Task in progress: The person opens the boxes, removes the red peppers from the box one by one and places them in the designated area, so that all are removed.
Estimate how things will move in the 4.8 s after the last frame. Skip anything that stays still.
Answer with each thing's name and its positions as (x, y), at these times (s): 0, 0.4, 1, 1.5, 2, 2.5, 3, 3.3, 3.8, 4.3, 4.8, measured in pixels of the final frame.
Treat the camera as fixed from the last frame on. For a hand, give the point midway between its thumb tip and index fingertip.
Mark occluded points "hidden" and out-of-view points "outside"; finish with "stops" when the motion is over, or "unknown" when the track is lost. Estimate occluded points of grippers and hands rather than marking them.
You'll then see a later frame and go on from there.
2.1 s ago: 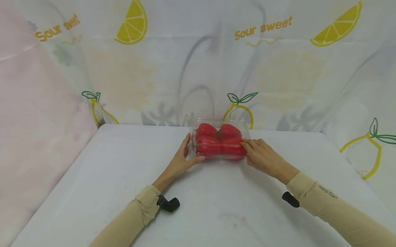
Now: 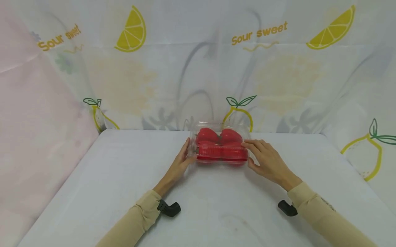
clear plastic clamshell box: (221, 143) (221, 143) (221, 141) (222, 139) (222, 135) (222, 131) stops
right hand: (243, 152) (246, 147) (252, 135) (254, 128) (252, 117) (247, 112) (245, 115) (242, 120) (242, 126) (246, 133) (237, 144)

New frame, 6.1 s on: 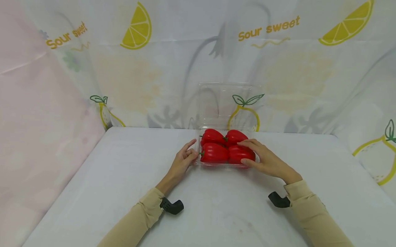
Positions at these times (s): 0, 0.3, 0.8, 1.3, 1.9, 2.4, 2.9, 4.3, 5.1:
red bell pepper: (242, 154) (242, 154) (242, 154) (241, 154) (241, 153) (241, 153) (242, 152) (243, 148) (245, 145)
right hand: (237, 154) (237, 155) (238, 154) (240, 155) (240, 154) (241, 154) (242, 150) (247, 143) (250, 140)

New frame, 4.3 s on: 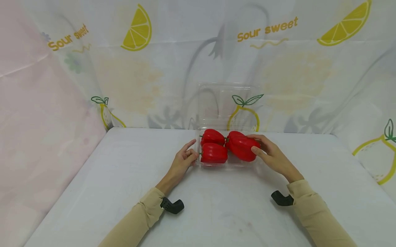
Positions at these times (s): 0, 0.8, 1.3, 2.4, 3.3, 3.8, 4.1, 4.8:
red bell pepper: (243, 148) (245, 145) (248, 143) (261, 132) (268, 130) (267, 131) (266, 132) (265, 135)
right hand: (247, 143) (249, 140) (250, 139) (264, 130) (272, 126) (270, 126) (267, 127) (265, 129)

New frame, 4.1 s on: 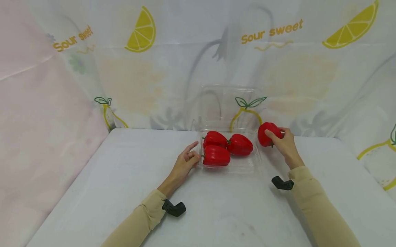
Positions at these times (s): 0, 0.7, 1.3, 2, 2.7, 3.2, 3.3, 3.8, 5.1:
right hand: (271, 129) (268, 131) (269, 132) (270, 131) (268, 128) (261, 127) (259, 127) (247, 135) (233, 146)

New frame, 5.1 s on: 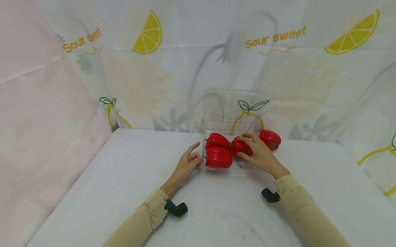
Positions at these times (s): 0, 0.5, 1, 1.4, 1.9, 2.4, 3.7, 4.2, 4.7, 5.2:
red bell pepper: (242, 148) (242, 148) (242, 148) (242, 148) (243, 147) (245, 144) (261, 132) (267, 131) (275, 130) (282, 130)
right hand: (235, 148) (234, 148) (235, 148) (235, 148) (236, 146) (239, 143) (262, 128) (268, 126) (278, 123) (286, 122)

